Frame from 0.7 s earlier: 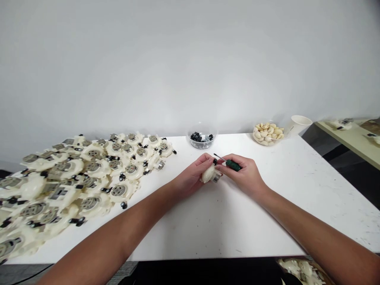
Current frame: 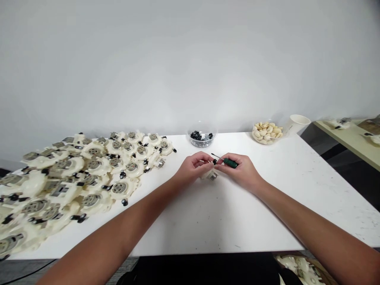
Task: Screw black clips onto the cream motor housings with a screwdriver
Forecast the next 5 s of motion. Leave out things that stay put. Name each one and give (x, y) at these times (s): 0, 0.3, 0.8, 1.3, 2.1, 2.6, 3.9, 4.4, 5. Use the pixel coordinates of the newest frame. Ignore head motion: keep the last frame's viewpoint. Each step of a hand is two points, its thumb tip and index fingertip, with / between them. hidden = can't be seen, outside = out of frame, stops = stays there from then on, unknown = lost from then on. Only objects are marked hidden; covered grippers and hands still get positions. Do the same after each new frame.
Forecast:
cream motor housing with black clip: (210, 173) (209, 172) (210, 173) (208, 164) (206, 160) stops
green-handled screwdriver: (227, 162) (227, 162) (227, 163) (230, 155) (227, 153) (227, 153) (227, 156) (230, 157) (232, 155)
left hand: (215, 164)/(214, 163) (213, 161)/(214, 164) (215, 164)/(214, 164) (208, 155)/(209, 155) (206, 152)/(205, 151) (206, 152)/(204, 152) stops
right hand: (216, 167)/(218, 166) (216, 166)/(218, 166) (216, 167)/(218, 166) (226, 157)/(227, 155) (225, 156)/(224, 152) (226, 157)/(223, 153) (224, 160)/(225, 157) (225, 158)/(229, 164) (226, 156)/(227, 158)

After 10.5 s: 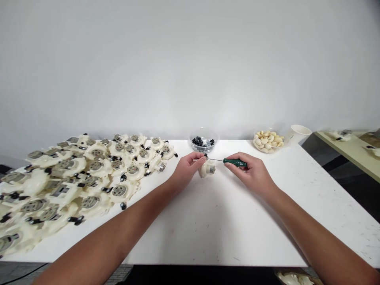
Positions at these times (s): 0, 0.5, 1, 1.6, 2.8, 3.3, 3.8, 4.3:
left hand: (206, 158)/(207, 158) (206, 159)/(206, 159) (206, 158)/(206, 159) (206, 159)/(207, 159) (206, 157)/(208, 158) (214, 176)/(205, 162) (210, 167)/(214, 156) (209, 168)/(215, 164)

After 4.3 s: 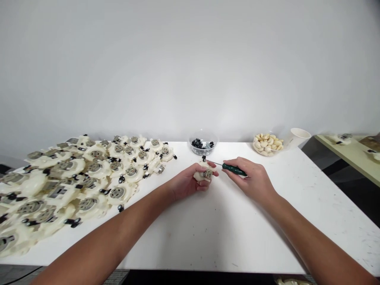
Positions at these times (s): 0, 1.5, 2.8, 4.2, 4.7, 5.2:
cream motor housing with black clip: (204, 172) (202, 178) (208, 179) (204, 175) stops
green-handled screwdriver: (229, 168) (226, 175) hidden (232, 156) (232, 157) (229, 163)
left hand: (208, 170)/(214, 167) (210, 179)/(210, 179) (214, 188)/(217, 168) (214, 181)/(211, 161) (215, 182)/(211, 161) (215, 185)/(213, 163)
right hand: (227, 171)/(223, 166) (220, 179)/(222, 179) unknown

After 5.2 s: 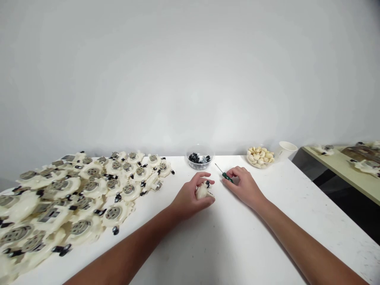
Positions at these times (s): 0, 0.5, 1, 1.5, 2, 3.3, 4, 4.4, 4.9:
cream motor housing with black clip: (203, 192) (214, 202) (244, 220) (232, 218) (228, 217) (215, 204) (215, 206) (210, 203) (208, 202)
green-handled screwdriver: (226, 177) (228, 175) (227, 165) stops
left hand: (213, 200)/(211, 178) (223, 221)/(233, 188) (250, 258)/(284, 224) (256, 272)/(277, 210) (242, 234)/(258, 207) (211, 181)/(231, 220) (227, 235)/(211, 233) (222, 230)/(207, 241) (221, 229)/(210, 237)
right hand: (225, 179)/(229, 181) (227, 175)/(227, 175) (275, 185)/(237, 157) (227, 185)/(219, 163) (229, 186)/(219, 164) (231, 169)/(226, 164) (225, 180)/(215, 179) (225, 182)/(218, 182) (225, 179)/(218, 181)

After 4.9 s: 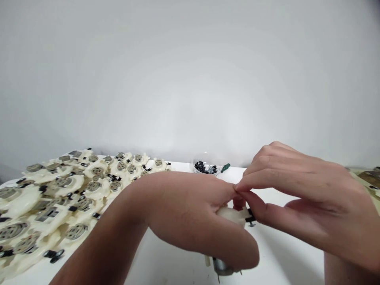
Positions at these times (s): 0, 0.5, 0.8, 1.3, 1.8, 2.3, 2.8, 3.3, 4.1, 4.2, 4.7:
cream motor housing with black clip: (231, 222) (233, 223) (234, 223) (236, 228) (237, 229) (235, 224) (231, 221) (231, 221) (227, 219) (228, 220) (229, 223)
left hand: (249, 259)/(236, 267) (252, 264)/(244, 271) (257, 268)/(238, 266) (262, 268)/(248, 258) (265, 263)/(248, 247) (261, 264)/(240, 245) (251, 265)/(232, 264) (249, 263)/(231, 260) (245, 255)/(232, 260) (244, 254)/(230, 257) (249, 264)/(231, 266)
right hand: (248, 197)/(242, 199) (249, 194)/(243, 197) (250, 191)/(240, 193) (255, 188)/(242, 191) (258, 184)/(244, 189) (251, 190)/(243, 186) (247, 194)/(240, 197) (249, 192)/(239, 196) (244, 196)/(235, 195) (244, 195)/(234, 195) (247, 195)/(235, 194)

